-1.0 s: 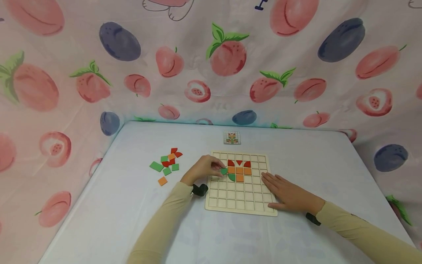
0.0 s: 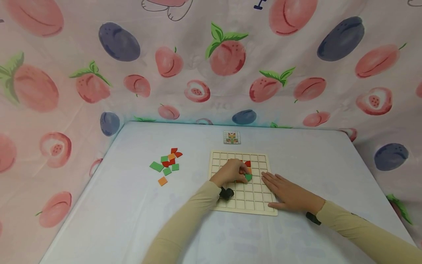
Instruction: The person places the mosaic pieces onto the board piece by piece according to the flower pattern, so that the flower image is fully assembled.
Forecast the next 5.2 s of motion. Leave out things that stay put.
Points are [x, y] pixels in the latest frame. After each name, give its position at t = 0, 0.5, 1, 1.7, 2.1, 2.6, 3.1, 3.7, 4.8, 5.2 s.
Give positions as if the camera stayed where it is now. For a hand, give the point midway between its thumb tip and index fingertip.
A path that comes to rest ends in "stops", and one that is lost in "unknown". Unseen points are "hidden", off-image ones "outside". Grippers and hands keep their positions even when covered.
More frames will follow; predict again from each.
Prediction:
left hand: [249, 179] [249, 179] [248, 179] [238, 176] [225, 174] [200, 173] [174, 172] [170, 171] [174, 174] [176, 174]

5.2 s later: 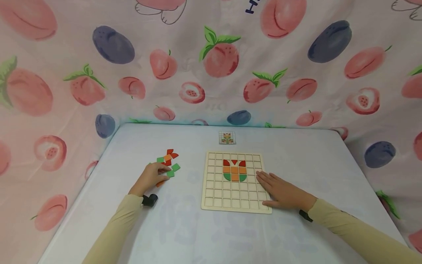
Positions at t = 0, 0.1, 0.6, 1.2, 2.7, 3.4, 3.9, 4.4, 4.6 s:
green square tile: [171, 174] [171, 174] [175, 173] [196, 170] [235, 185] stops
left hand: [172, 175] [172, 174] [175, 174] [197, 171] [236, 186] [236, 186] [235, 185] [213, 174] [198, 168]

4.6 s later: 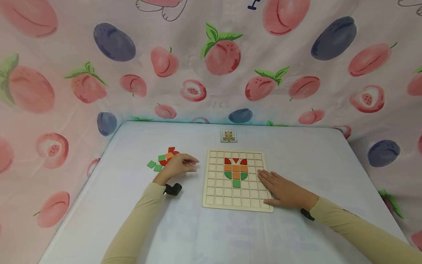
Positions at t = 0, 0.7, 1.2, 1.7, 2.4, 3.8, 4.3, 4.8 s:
orange square tile: [169, 155] [169, 155] [168, 156] [169, 153] [169, 153] [189, 157] [213, 170] [226, 181]
left hand: [199, 166] [169, 155] [169, 156] [169, 153] [169, 154] [189, 159] [213, 170] [225, 181]

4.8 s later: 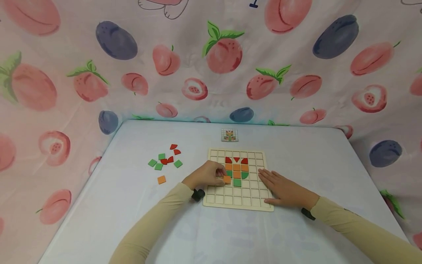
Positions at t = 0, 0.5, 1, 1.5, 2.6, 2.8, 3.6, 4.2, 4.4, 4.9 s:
orange square tile: [227, 180] [228, 181] [229, 182] [229, 182] [229, 182] [229, 182] [229, 182] [229, 182] [229, 182] [228, 189]
left hand: [226, 180] [227, 182] [229, 183] [215, 173] [208, 173] [220, 177] [228, 182] [228, 181] [228, 181] [227, 188]

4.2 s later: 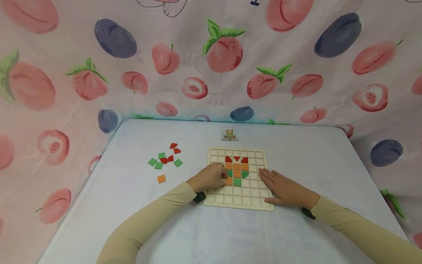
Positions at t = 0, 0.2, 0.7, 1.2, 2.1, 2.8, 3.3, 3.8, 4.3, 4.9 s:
orange square tile: [229, 181] [229, 181] [228, 189] stops
left hand: [228, 181] [228, 181] [227, 188] [225, 188] [175, 157] [167, 162] [170, 161] [169, 162] [168, 161] [164, 162]

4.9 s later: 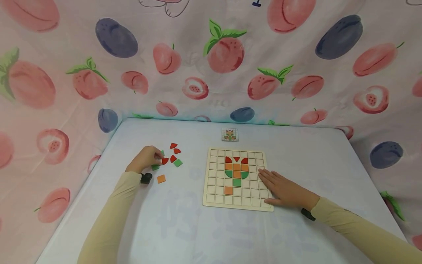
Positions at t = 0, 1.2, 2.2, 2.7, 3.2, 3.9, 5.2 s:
red quarter-circle tile: [165, 161] [169, 161] [210, 168] [222, 176] [228, 181] stops
left hand: [164, 162] [171, 161] [211, 168] [222, 176] [228, 182] [227, 182] [183, 157]

